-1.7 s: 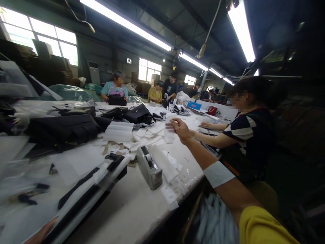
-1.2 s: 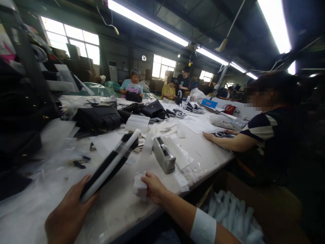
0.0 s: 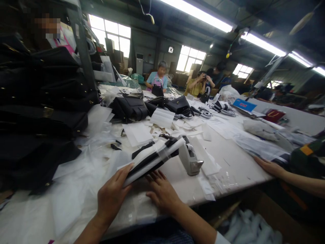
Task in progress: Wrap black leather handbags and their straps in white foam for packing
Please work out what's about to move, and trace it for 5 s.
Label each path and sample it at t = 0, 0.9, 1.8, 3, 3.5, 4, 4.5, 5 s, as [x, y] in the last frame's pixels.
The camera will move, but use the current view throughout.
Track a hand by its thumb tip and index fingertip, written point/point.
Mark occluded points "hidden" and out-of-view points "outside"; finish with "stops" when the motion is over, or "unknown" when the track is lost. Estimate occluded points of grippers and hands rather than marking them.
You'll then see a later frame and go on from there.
foam-wrapped black handbag: [154, 161] [153, 181] hidden [158, 177] stops
long white foam strip: hidden hidden [143, 153] [143, 150] [143, 149] [146, 148] [140, 168] [144, 172]
left hand: [127, 177]/[131, 163] [138, 197]/[150, 188] unknown
right hand: [144, 195]/[144, 175] [164, 162]/[159, 159] [145, 147]/[148, 146] [146, 147]/[146, 149] [144, 144]/[145, 149] [147, 151]/[147, 153] [147, 175]/[147, 178] [149, 181]/[144, 182]

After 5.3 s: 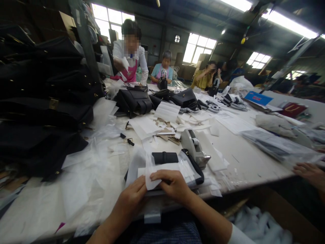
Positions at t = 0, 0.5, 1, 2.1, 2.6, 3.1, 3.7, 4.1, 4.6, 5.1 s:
long white foam strip: [152, 175] [148, 185] [147, 183] [147, 179] [147, 180] [147, 182] [147, 183] [148, 184] [147, 184] [147, 177]
left hand: [145, 190]/[153, 180] [144, 191]/[151, 181] [148, 191]/[151, 181] [144, 190]/[150, 181] [150, 192]/[152, 181] [144, 191]/[151, 182] [141, 191]/[151, 181] [143, 193]/[152, 184] [138, 191]/[150, 181] [147, 192]/[151, 184]
right hand: [157, 181]/[151, 180] [158, 194]/[149, 194] [153, 228]/[159, 201] unknown

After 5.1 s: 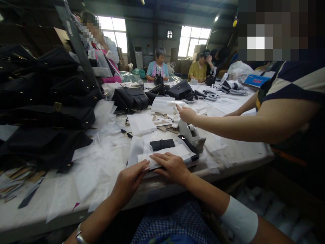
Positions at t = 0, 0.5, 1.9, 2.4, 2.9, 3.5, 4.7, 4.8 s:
long white foam strip: [145, 160] [147, 165] [148, 165] [146, 162] [147, 170] [147, 157] stops
left hand: [146, 171]/[149, 165] [145, 183]/[152, 176] [147, 186]/[154, 159] [146, 177]/[149, 166] [144, 171]/[148, 165] [146, 168]/[151, 165] [144, 165]/[148, 164] [143, 168]/[148, 164]
right hand: [154, 171]/[151, 158] [155, 170]/[150, 155] [155, 169]/[150, 163] [155, 171]/[149, 163] [154, 176]/[150, 162] [155, 176]/[150, 160] [155, 175]/[150, 169] [154, 175]/[150, 169]

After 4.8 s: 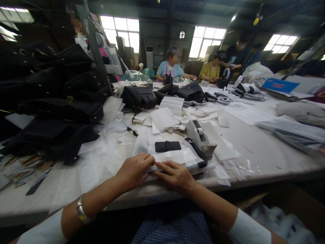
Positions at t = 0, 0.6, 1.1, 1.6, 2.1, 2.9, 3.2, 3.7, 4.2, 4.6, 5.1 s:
long white foam strip: [151, 161] [150, 163] [149, 161] [150, 202] [144, 192] [146, 151] [147, 149] [149, 146] stops
left hand: [146, 169]/[151, 166] [146, 176]/[152, 170] [147, 175]/[153, 168] [148, 175]/[153, 169] [146, 175]/[152, 169] [145, 165]/[143, 153] [145, 161]/[145, 150] [146, 166]/[156, 158] [140, 166]/[156, 159] stops
right hand: [157, 179]/[154, 172] [161, 177]/[155, 174] [169, 201]/[157, 194] [156, 203]/[149, 202] [152, 209]/[144, 205] [151, 155]/[157, 159] [152, 157]/[155, 157] [152, 152]/[154, 151] [191, 135]/[190, 133] [209, 136]/[207, 141] [219, 135]/[217, 140]

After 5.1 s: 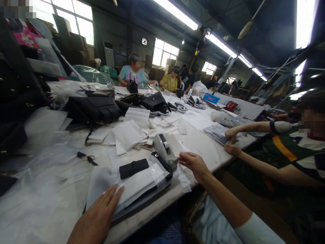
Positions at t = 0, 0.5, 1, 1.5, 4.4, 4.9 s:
piece of clear tape: [175, 158] [176, 163] [178, 165] [178, 176] [94, 185] [115, 186]
left hand: [102, 208]/[121, 190] [105, 210]/[121, 192] [106, 209]/[121, 191] [105, 209]/[122, 191] [112, 206]/[123, 190] [108, 209]/[122, 190]
right hand: [180, 153]/[179, 156] [178, 164]/[179, 168] [181, 164]/[180, 169] [179, 183]/[178, 183] [91, 181]/[98, 184] [114, 183]/[116, 181]

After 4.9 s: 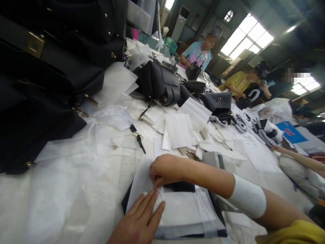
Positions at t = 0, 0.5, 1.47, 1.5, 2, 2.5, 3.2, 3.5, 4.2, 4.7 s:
foam-wrapped black handbag: [174, 205] [174, 205] [174, 205] [174, 205] [174, 205] [174, 205] [180, 209] [177, 203] stops
long white foam strip: [157, 191] [157, 191] [157, 191] [157, 191] [157, 191] [157, 191] [170, 204] [166, 199] [163, 193] [161, 200]
piece of clear tape: [157, 192] [156, 189] [157, 173] [157, 175] [155, 177] [159, 180] hidden hidden hidden hidden
left hand: [145, 218]/[163, 205] [150, 216]/[162, 206] [140, 213]/[160, 203] [140, 213]/[160, 204] [142, 210]/[161, 202] [146, 216]/[164, 204] [170, 240]/[179, 219] [184, 228]/[196, 208] [184, 240]/[196, 227] [146, 210]/[151, 190]
right hand: [156, 188]/[157, 184] [155, 182]/[156, 178] [157, 161]/[160, 159] [156, 164]/[159, 161] [155, 168]/[157, 168] [169, 165]/[165, 159] [210, 242]/[227, 223] [211, 238]/[228, 228] [207, 241]/[206, 208] [207, 242]/[211, 215]

